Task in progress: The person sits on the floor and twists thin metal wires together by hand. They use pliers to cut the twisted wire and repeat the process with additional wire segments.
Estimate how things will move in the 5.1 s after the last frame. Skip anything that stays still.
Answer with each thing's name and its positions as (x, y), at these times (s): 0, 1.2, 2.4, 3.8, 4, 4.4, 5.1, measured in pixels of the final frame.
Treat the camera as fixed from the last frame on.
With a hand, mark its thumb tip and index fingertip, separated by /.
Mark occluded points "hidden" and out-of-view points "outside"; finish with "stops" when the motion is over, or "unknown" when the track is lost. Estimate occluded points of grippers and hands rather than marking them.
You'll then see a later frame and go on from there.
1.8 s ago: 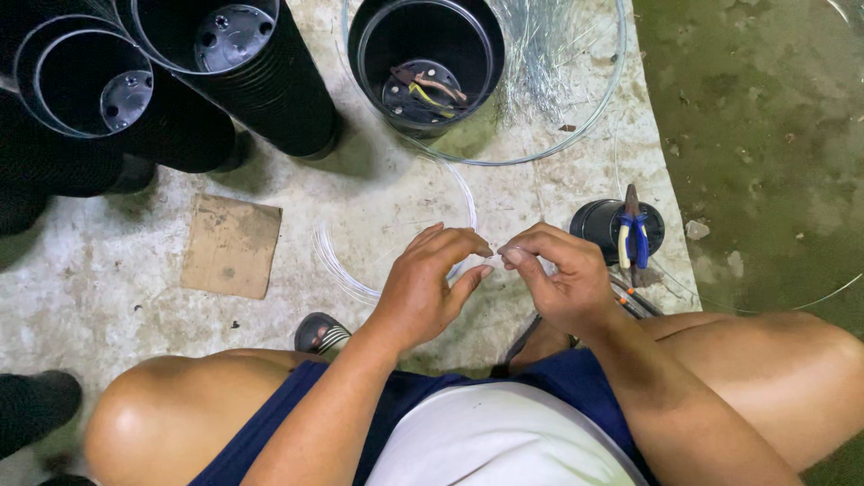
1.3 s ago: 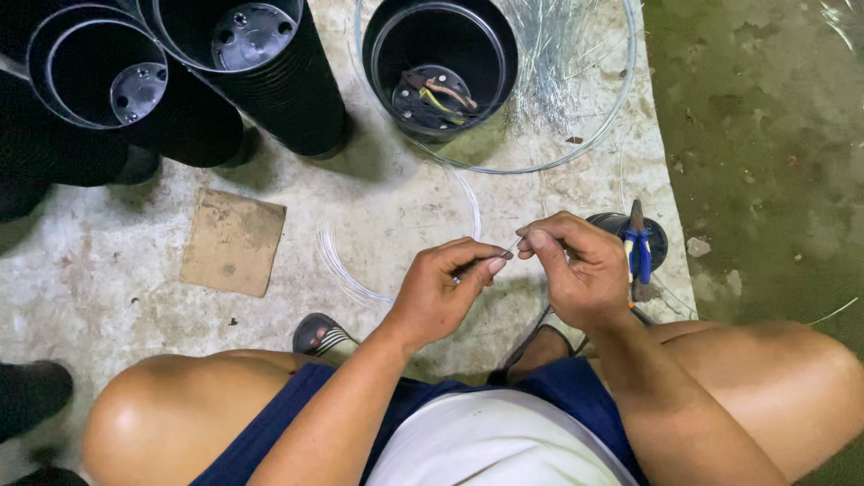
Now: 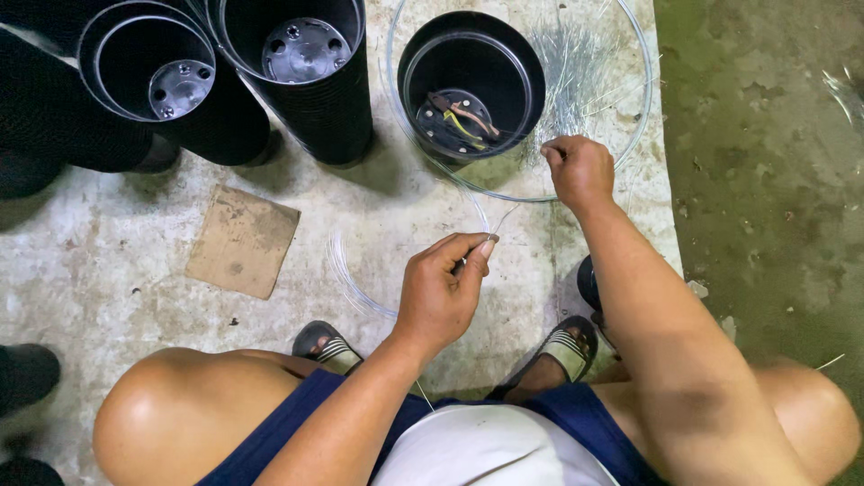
short thin tie wire: (548, 144) (500, 246) (508, 238) (513, 235) (512, 225) (510, 237) (509, 244)
left hand: (488, 250)/(492, 244) (482, 257)/(487, 247) (487, 258)/(497, 236) (488, 258)/(481, 212) (479, 253)/(474, 213) (478, 250)/(495, 223) (490, 259)/(493, 247)
right hand: (546, 148)/(547, 146) (508, 253)/(515, 234) (526, 234)/(524, 231) (526, 231)/(526, 227) (527, 222)/(528, 220) (524, 231)/(522, 235) (534, 239)/(517, 243)

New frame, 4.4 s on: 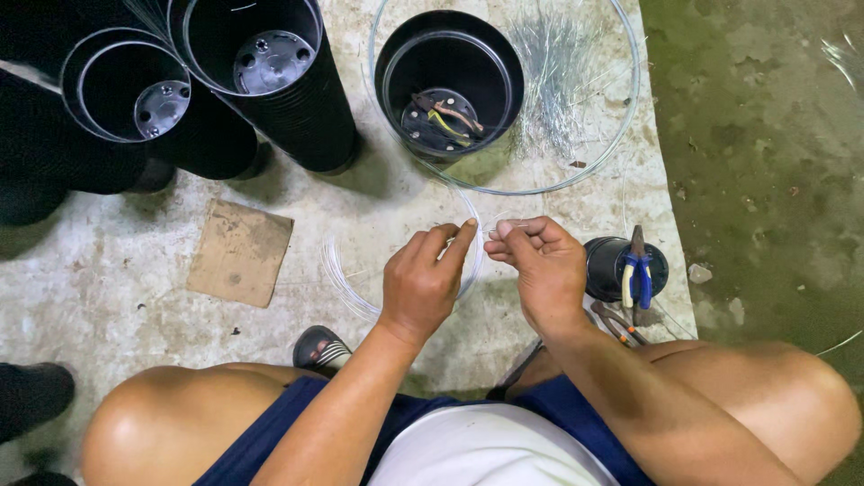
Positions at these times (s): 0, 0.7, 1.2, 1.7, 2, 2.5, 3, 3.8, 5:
bunch of long thin wires: (481, 238) (477, 248) (476, 252) (477, 255) (479, 257) (479, 256) (478, 256) (470, 259) (482, 272)
short thin tie wire: (494, 235) (493, 241) (487, 248) (486, 252) (489, 252) (488, 254) (485, 253) (476, 259) (486, 271)
left hand: (460, 250)/(473, 222) (469, 258)/(471, 246) (467, 262)/(472, 250) (471, 266)/(474, 255) (471, 268)/(476, 257) (472, 269)/(476, 255) (471, 269)/(474, 257) (468, 260)/(469, 257) (475, 284)/(478, 278)
right hand: (508, 228)/(507, 232) (518, 235)/(501, 240) (499, 251)/(489, 250) (502, 252)/(493, 253) (504, 251)/(494, 255) (503, 252)/(492, 253) (498, 254)/(490, 257) (482, 274)/(482, 262) (494, 279)/(493, 285)

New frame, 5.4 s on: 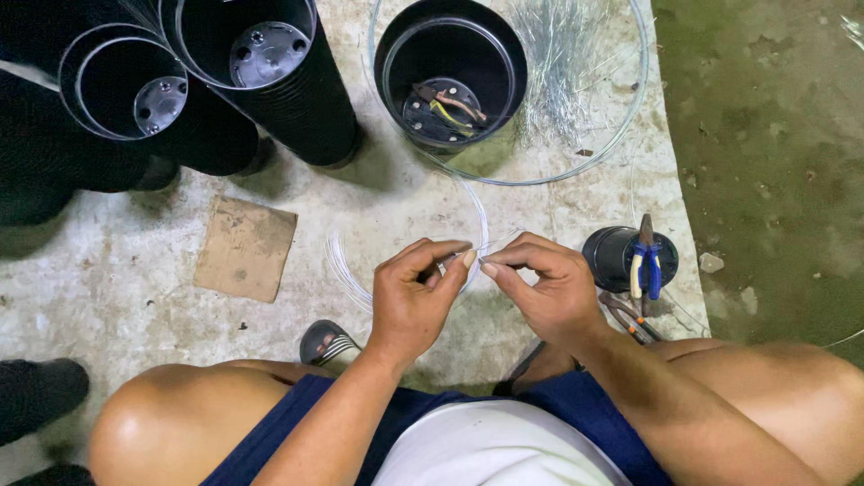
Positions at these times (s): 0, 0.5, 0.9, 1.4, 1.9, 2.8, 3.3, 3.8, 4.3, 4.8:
bunch of long thin wires: (475, 258) (478, 266) (498, 287) (484, 267) (483, 268) (484, 277) (477, 268) (475, 269) (485, 275) (493, 285)
short thin tie wire: (481, 259) (482, 271) (502, 282) (488, 266) (486, 268) (488, 276) (482, 267) (479, 269) (488, 275) (496, 284)
left hand: (468, 262)/(469, 251) (471, 269)/(473, 256) (487, 297)/(492, 287) (476, 274)/(478, 264) (477, 279)/(477, 266) (477, 285)/(481, 274) (471, 277)/(473, 264) (469, 282)/(473, 262) (477, 285)/(476, 277) (482, 301)/(488, 287)
right hand: (491, 271)/(489, 264) (491, 279)/(492, 272) (513, 275)/(512, 271) (500, 278)/(495, 278) (493, 276)/(498, 270) (500, 281)/(489, 283) (494, 271)/(485, 275) (489, 276)/(486, 283) (496, 287)/(495, 271) (507, 286)/(508, 284)

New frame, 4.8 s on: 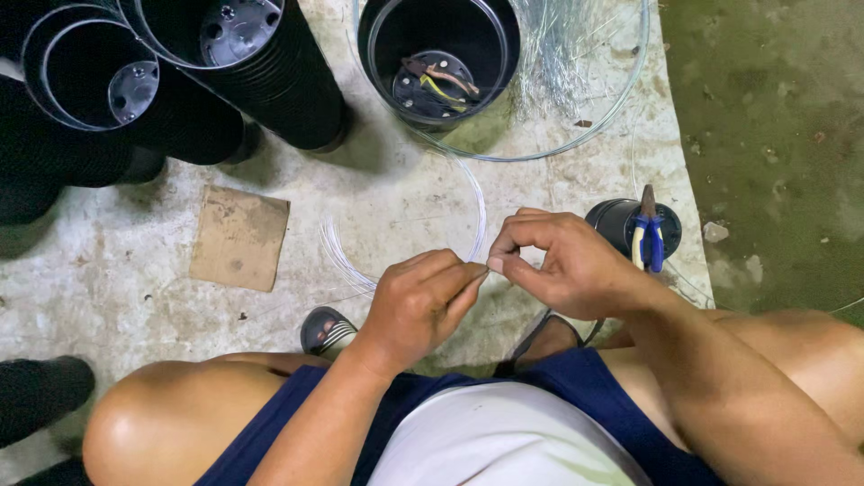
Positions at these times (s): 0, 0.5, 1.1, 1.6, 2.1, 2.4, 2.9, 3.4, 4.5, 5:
pliers with blue and cream handles: (647, 227) (647, 227) (647, 227) (647, 227) (647, 227) (647, 227) (647, 227) (647, 227) (641, 222) (612, 210)
bunch of long thin wires: (486, 269) (488, 270) (483, 264) (492, 275) (495, 281) (497, 283) (489, 283) (490, 250) (498, 243) (456, 227)
short thin tie wire: (489, 267) (490, 269) (485, 263) (495, 275) (498, 281) (500, 283) (491, 283) hidden hidden hidden
left hand: (475, 285)/(480, 271) (473, 290)/(482, 271) (471, 280)/(475, 262) (478, 294)/(487, 275) (478, 302)/(493, 282) (476, 304)/(493, 279) (480, 287)/(471, 282) (502, 267)/(492, 232) (486, 262)/(493, 256) (445, 249)/(444, 233)
right hand: (500, 269)/(501, 267) (496, 263)/(492, 270) (493, 272)/(493, 254) (503, 287)/(502, 280) (508, 292)/(510, 298) (506, 290)/(511, 299) (502, 291)/(502, 277) (512, 243)/(501, 239) (626, 245)/(663, 226) (604, 218)/(635, 220)

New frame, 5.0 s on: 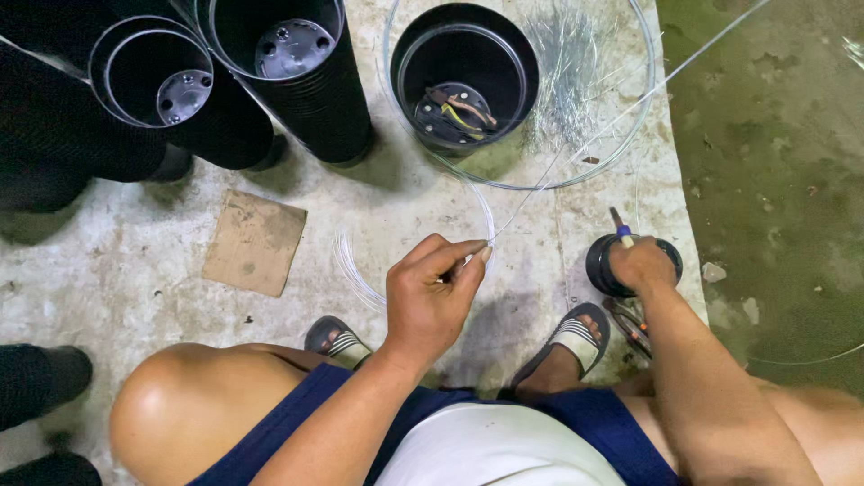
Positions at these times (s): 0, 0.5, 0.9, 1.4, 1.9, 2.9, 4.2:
pliers with blue and cream handles: (625, 236) (533, 272) (521, 281) (518, 280) stops
bunch of long thin wires: (495, 239) (481, 234) (481, 237) (477, 238) stops
left hand: (484, 259)/(483, 244) (467, 256)/(467, 240) (470, 258)/(470, 243) (470, 257)/(467, 242) (469, 256)/(465, 245) (466, 250)/(470, 256) (461, 249)/(473, 256)
right hand: (616, 244)/(645, 247) (524, 296)/(515, 286) (508, 303)/(505, 281) (511, 303)/(515, 292) (511, 301)/(521, 299) (506, 305)/(504, 286) (503, 300)/(504, 281)

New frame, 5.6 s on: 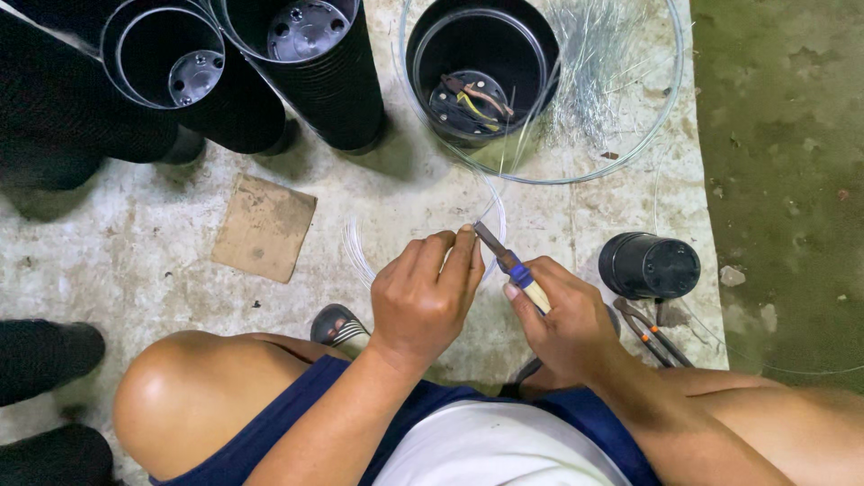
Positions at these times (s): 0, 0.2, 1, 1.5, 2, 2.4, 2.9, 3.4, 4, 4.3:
pliers with blue and cream handles: (517, 273) (516, 276) (515, 280) (518, 280) (517, 279) (519, 281) (525, 271) (619, 198) (665, 247) hidden
bunch of long thin wires: (477, 224) (474, 224) (474, 228) (476, 230) (477, 230) (477, 230) (475, 225) (498, 234) (542, 261) (536, 259)
left hand: (472, 247)/(466, 228) (469, 250)/(464, 226) (472, 246)/(466, 232) (472, 247)/(471, 233) (474, 247)/(474, 236) (472, 247)/(474, 237) (468, 244)/(474, 237) (488, 247)/(497, 248) (527, 275)/(538, 278) (528, 279)/(531, 278)
right hand: (511, 293)/(516, 278) (507, 299)/(511, 287) (508, 300)/(510, 288) (508, 298)/(512, 287) (506, 303)/(502, 289) (508, 300)/(508, 288) (513, 295)/(507, 278) (614, 214)/(641, 198) (645, 255)/(685, 254) (632, 224)/(665, 212)

